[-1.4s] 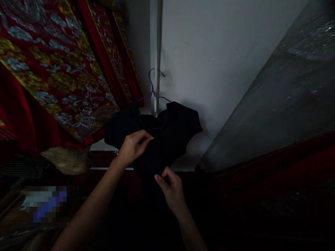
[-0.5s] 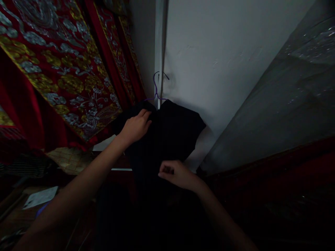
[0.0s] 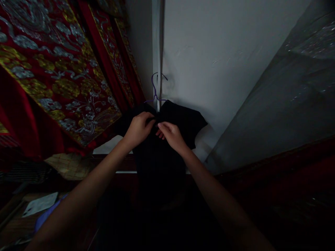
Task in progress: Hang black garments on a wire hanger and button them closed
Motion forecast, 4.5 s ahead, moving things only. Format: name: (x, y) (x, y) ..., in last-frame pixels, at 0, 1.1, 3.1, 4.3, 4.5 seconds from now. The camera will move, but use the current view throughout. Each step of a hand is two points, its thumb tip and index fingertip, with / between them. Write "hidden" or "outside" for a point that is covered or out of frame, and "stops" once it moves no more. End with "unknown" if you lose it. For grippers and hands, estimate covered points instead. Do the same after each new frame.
black short-sleeved garment: (158, 150) (155, 150) (158, 164) stops
left hand: (154, 121)/(156, 120) (154, 110)/(154, 110) unknown
right hand: (157, 123)/(157, 128) (158, 122)/(158, 130) (157, 126)/(167, 133) (169, 126)/(168, 130) (169, 126)/(170, 132)

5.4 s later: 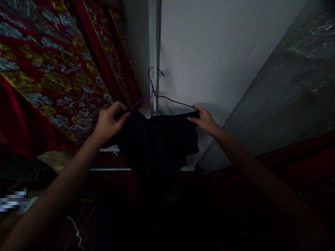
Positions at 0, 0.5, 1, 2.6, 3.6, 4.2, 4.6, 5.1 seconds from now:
black short-sleeved garment: (156, 148) (165, 145) (158, 144) (163, 152) (149, 153) (150, 152) (152, 153) (160, 151)
purple wire hanger: (154, 99) (153, 98) (152, 99) (172, 94) (161, 100) stops
left hand: (128, 114)/(126, 112) (137, 107)/(131, 103) (124, 110)/(123, 111) unknown

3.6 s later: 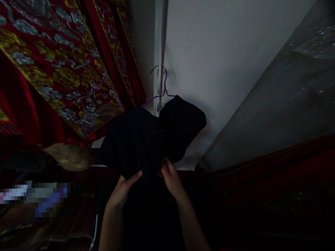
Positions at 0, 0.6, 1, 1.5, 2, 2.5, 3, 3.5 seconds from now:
black short-sleeved garment: (152, 150) (153, 149) (154, 150) (162, 148) (156, 146) (157, 145) (160, 146) (161, 149)
left hand: (141, 169)/(137, 163) (141, 169)/(137, 164) (141, 168)/(137, 164) (158, 172)/(159, 170) (161, 166)/(161, 167) (160, 166)/(161, 168) (162, 143)/(160, 137) (166, 129)/(164, 131)
right hand: (159, 162)/(158, 168) (159, 166)/(158, 170) (157, 170)/(159, 180) (161, 163)/(159, 170) (168, 112)/(168, 114) (163, 114)/(163, 119) (165, 123)/(164, 131) (167, 116)/(165, 122)

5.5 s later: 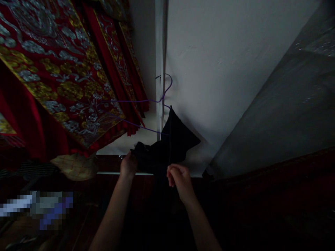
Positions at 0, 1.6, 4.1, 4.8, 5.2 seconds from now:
black short-sleeved garment: (163, 157) (165, 173) (164, 154) (163, 153) (161, 154)
right hand: (167, 167)/(168, 177) (180, 136)/(179, 135) unknown

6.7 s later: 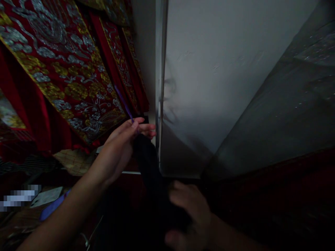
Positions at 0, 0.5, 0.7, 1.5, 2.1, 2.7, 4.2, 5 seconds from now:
black short-sleeved garment: (156, 185) (135, 192) (142, 170) (160, 155) (141, 152) (160, 150) (159, 147) (158, 164)
purple wire hanger: (135, 125) (113, 139) (126, 121) (155, 106) stops
left hand: (137, 121)/(147, 121) (113, 138)/(117, 152) (118, 124)/(126, 126) (133, 153)/(133, 152) (122, 162)/(119, 160) (160, 176)/(161, 173) (161, 114)/(162, 115) (134, 160)/(136, 163)
right hand: (167, 246)/(156, 208) (186, 134)/(181, 135) (185, 105)/(183, 110) (207, 126)/(211, 124) (151, 162)/(150, 175) (160, 170)/(158, 180) (163, 118)/(162, 126) (163, 178)/(164, 187)

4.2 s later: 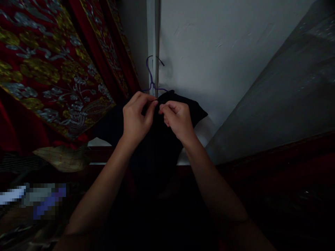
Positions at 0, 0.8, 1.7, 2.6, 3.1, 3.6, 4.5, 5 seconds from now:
black short-sleeved garment: (154, 139) (154, 157) (178, 189) (140, 159) (151, 160) (151, 140) (157, 141) (152, 140)
left hand: (156, 102)/(157, 103) (128, 154)/(131, 156) (165, 163)/(165, 175) (115, 147)/(112, 153) (114, 124)/(119, 122) (118, 106)/(126, 102) (126, 98)/(127, 98) (121, 101)/(120, 104)
right hand: (159, 106)/(158, 116) (159, 170)/(161, 179) (185, 163)/(177, 158) (160, 119)/(163, 124) (165, 125)/(165, 129) (190, 114)/(197, 98) unknown

